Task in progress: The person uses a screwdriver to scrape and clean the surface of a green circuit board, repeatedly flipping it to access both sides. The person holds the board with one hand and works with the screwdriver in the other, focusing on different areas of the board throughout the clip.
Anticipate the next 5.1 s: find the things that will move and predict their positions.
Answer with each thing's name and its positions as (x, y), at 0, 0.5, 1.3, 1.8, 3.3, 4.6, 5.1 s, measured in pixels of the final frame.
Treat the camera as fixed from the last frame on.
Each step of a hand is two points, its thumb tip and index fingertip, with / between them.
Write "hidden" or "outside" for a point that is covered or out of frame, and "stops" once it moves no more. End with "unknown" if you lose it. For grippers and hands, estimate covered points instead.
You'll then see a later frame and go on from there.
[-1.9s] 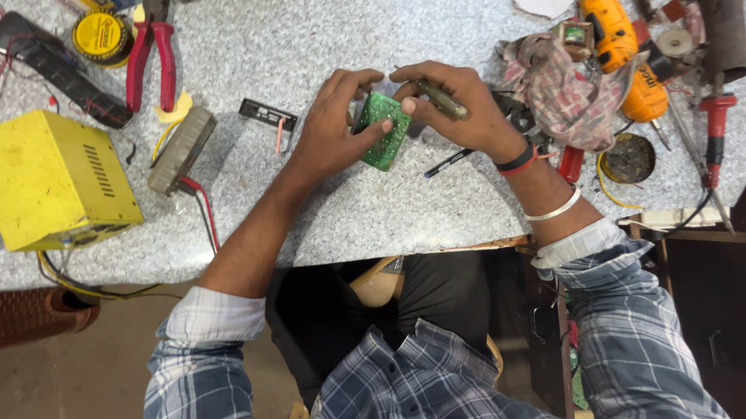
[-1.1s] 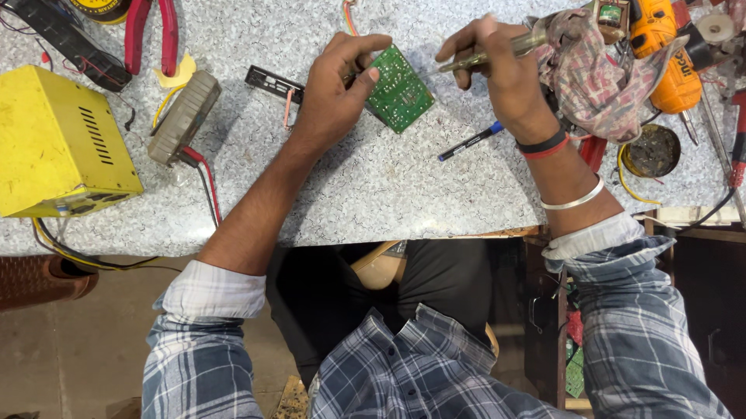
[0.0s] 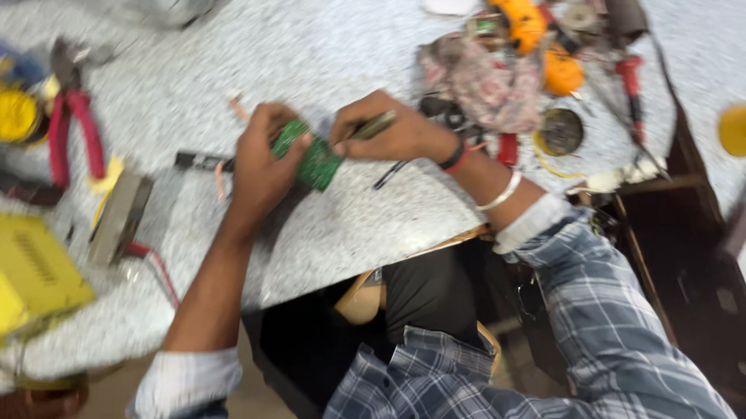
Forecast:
left hand: (310, 137)/(293, 116) (317, 150)/(299, 119) (323, 153)/(307, 123) stops

